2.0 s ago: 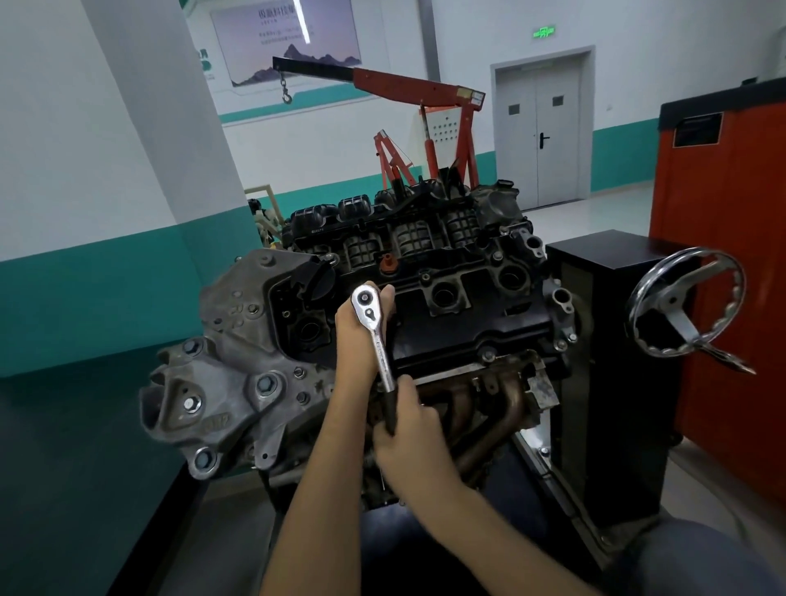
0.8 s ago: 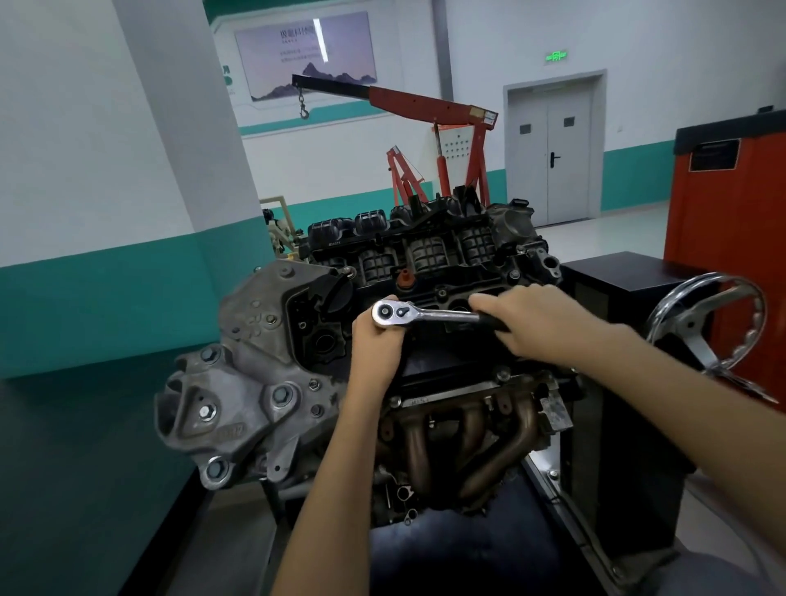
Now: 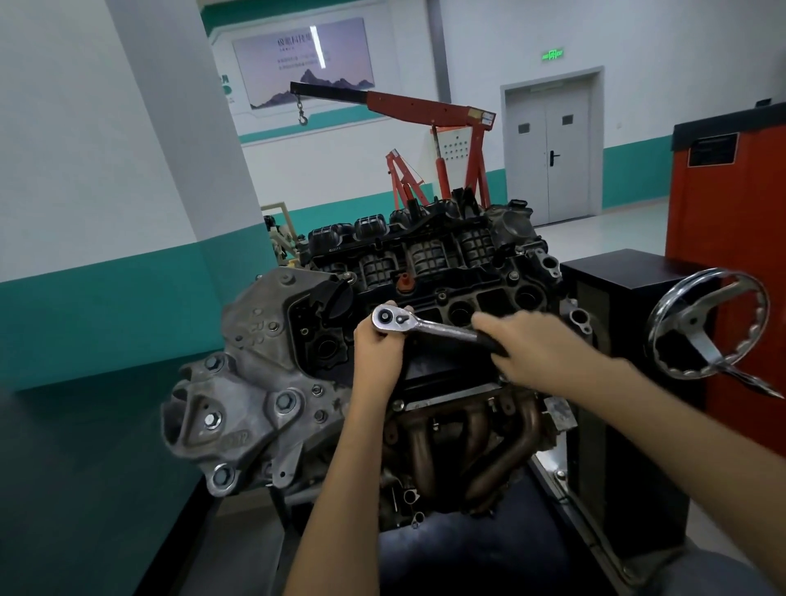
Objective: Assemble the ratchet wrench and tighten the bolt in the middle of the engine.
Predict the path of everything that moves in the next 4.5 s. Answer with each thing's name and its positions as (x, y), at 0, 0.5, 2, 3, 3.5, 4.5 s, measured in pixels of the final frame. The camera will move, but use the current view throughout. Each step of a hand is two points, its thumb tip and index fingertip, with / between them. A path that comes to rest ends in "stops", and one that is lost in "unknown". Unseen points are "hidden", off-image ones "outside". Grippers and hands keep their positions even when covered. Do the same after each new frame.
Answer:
chrome ratchet wrench with black grip: (437, 329) (434, 353) (427, 358) (438, 315) (408, 371) (439, 316)
left hand: (407, 314)/(414, 329) (413, 312)/(400, 333) (412, 312)/(397, 334) (402, 320)/(411, 324) (410, 312)/(390, 333) (403, 320)/(410, 329)
right hand: (488, 349)/(475, 329) (473, 400)/(456, 366) (459, 413)/(447, 384) (490, 318)/(471, 300) (420, 435)/(419, 412) (493, 321)/(466, 297)

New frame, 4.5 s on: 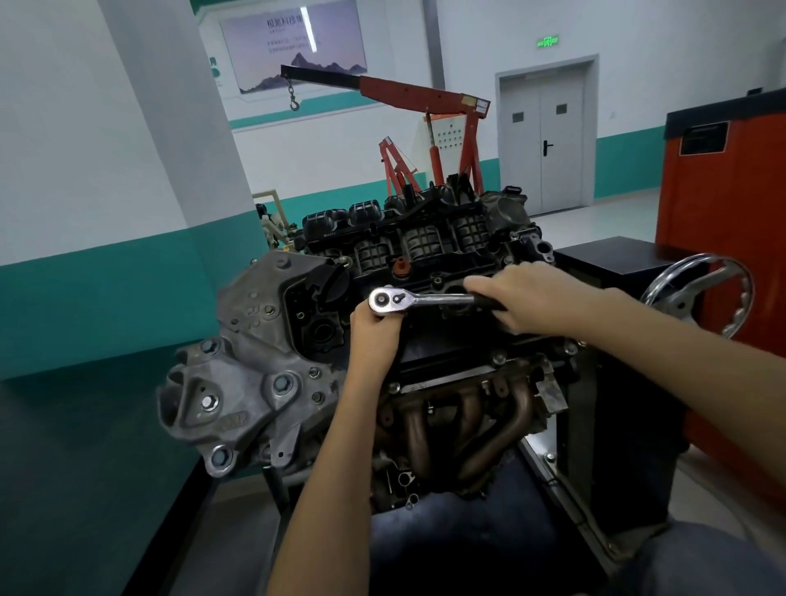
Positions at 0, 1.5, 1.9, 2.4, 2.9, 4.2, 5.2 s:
chrome ratchet wrench with black grip: (435, 299) (441, 300) (393, 355) (428, 310) (435, 327) (391, 357) (439, 328)
left hand: (399, 303)/(406, 312) (407, 296)/(410, 311) (405, 290)/(387, 314) (397, 296)/(402, 307) (411, 295)/(393, 314) (404, 291)/(383, 312) (410, 297)/(405, 315)
right hand: (488, 304)/(462, 280) (492, 313)/(473, 295) (391, 423)/(393, 387) (479, 329)/(467, 306) (478, 368)/(457, 337) (387, 421)/(394, 383) (480, 373)/(465, 343)

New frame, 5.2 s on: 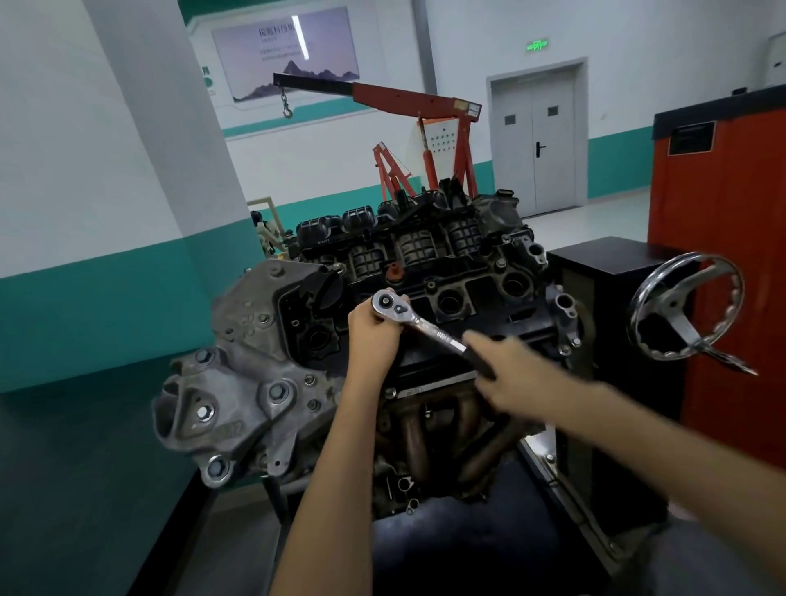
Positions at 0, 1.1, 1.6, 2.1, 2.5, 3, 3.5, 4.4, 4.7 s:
chrome ratchet wrench with black grip: (434, 333) (429, 338) (439, 317) (386, 362) (425, 310) (417, 346) (401, 359) (410, 359) (426, 314)
left hand: (404, 302)/(399, 321) (399, 303)/(399, 325) (402, 306)/(411, 315) (394, 300)/(378, 318) (391, 306)/(395, 315) (399, 301)/(386, 322) (399, 299)/(384, 322) (400, 301)/(389, 323) (394, 308)/(402, 317)
right hand: (475, 376)/(459, 347) (466, 381)/(460, 357) (486, 348)/(469, 323) (386, 429)/(387, 404) (478, 318)/(462, 296) (449, 400)/(438, 372) (409, 422)/(410, 397) (422, 420)/(416, 388) (478, 328)/(463, 305)

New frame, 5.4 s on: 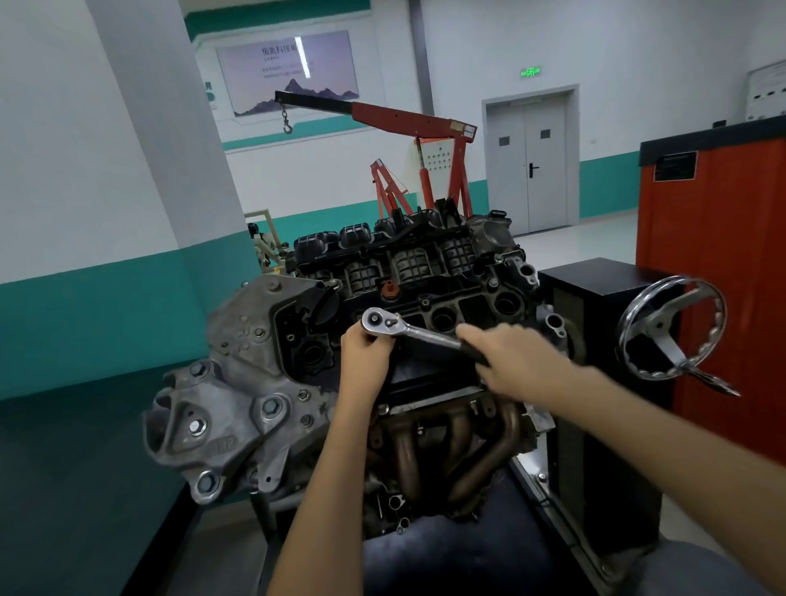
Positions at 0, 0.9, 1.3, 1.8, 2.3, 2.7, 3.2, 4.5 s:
chrome ratchet wrench with black grip: (425, 334) (411, 366) (421, 342) (386, 377) (419, 334) (393, 375) (408, 355) (426, 326)
left hand: (393, 325)/(405, 328) (398, 313)/(381, 337) (399, 316)/(386, 339) (397, 312)/(376, 338) (390, 323)/(388, 336) (397, 314)/(375, 338) (391, 315)/(382, 337) (393, 319)/(406, 325)
right hand: (475, 359)/(458, 330) (432, 425)/(434, 408) (449, 373)/(458, 376) (376, 427)/(387, 435) (452, 356)/(463, 355) (393, 422)/(404, 418) (425, 396)/(442, 395) (454, 342)/(462, 333)

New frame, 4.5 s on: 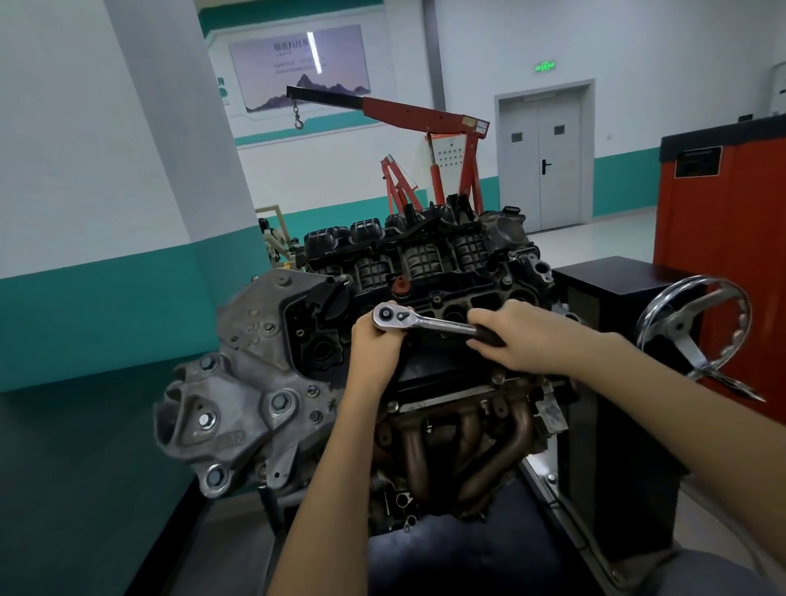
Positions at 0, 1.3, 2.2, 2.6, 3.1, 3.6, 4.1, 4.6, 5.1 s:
chrome ratchet wrench with black grip: (437, 324) (430, 353) (440, 324) (393, 378) (432, 341) (442, 336) (395, 375) (432, 345) (440, 340)
left hand: (403, 316)/(417, 322) (411, 312)/(398, 335) (404, 320)/(412, 327) (404, 308)/(385, 332) (402, 318)/(404, 337) (409, 318)/(411, 334) (407, 309)/(385, 332) (404, 319)/(400, 340) (407, 319)/(409, 333)
right hand: (466, 340)/(475, 332) (455, 401)/(447, 382) (482, 342)/(462, 321) (383, 433)/(385, 415) (469, 374)/(466, 362) (481, 368)/(462, 346) (390, 435)/(389, 415) (466, 380)/(467, 368) (481, 378)/(466, 368)

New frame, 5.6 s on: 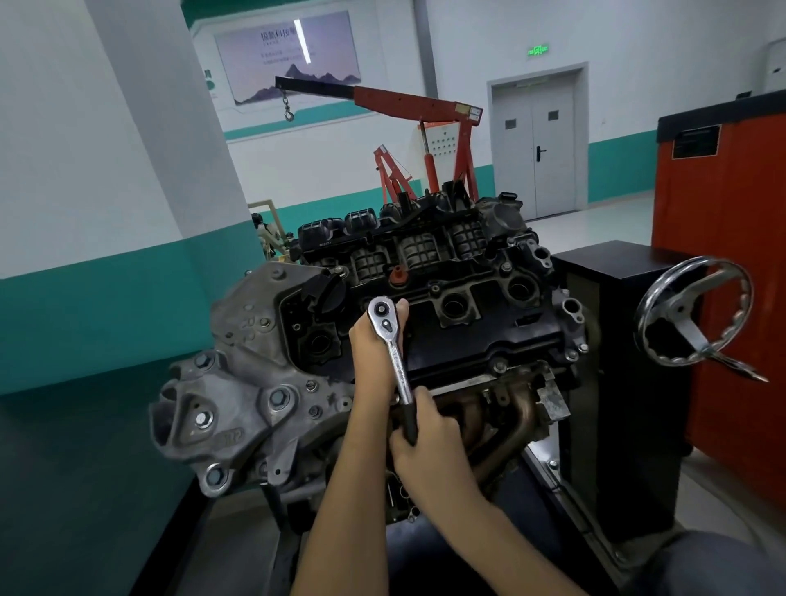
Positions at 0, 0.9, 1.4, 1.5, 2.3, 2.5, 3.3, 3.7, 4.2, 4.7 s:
chrome ratchet wrench with black grip: (398, 366) (419, 354) (412, 363) (396, 367) (394, 366) (424, 343) (428, 349) (430, 338) (439, 325) (395, 367)
left hand: (405, 301)/(385, 327) (407, 302)/(388, 328) (409, 301)/(390, 327) (404, 301)/(382, 326) (404, 302)/(393, 329) (407, 313)/(413, 315) (414, 299)/(394, 328) (403, 300)/(395, 328) (411, 296)/(397, 328) (400, 293)/(386, 323)
right hand: (393, 430)/(394, 415) (447, 409)/(435, 385) (420, 420)/(421, 400) (392, 429)/(393, 406) (395, 424)/(397, 405) (460, 388)/(443, 369) (456, 399)/(442, 379) (468, 380)/(463, 362) (485, 353)/(464, 335) (390, 429)/(392, 410)

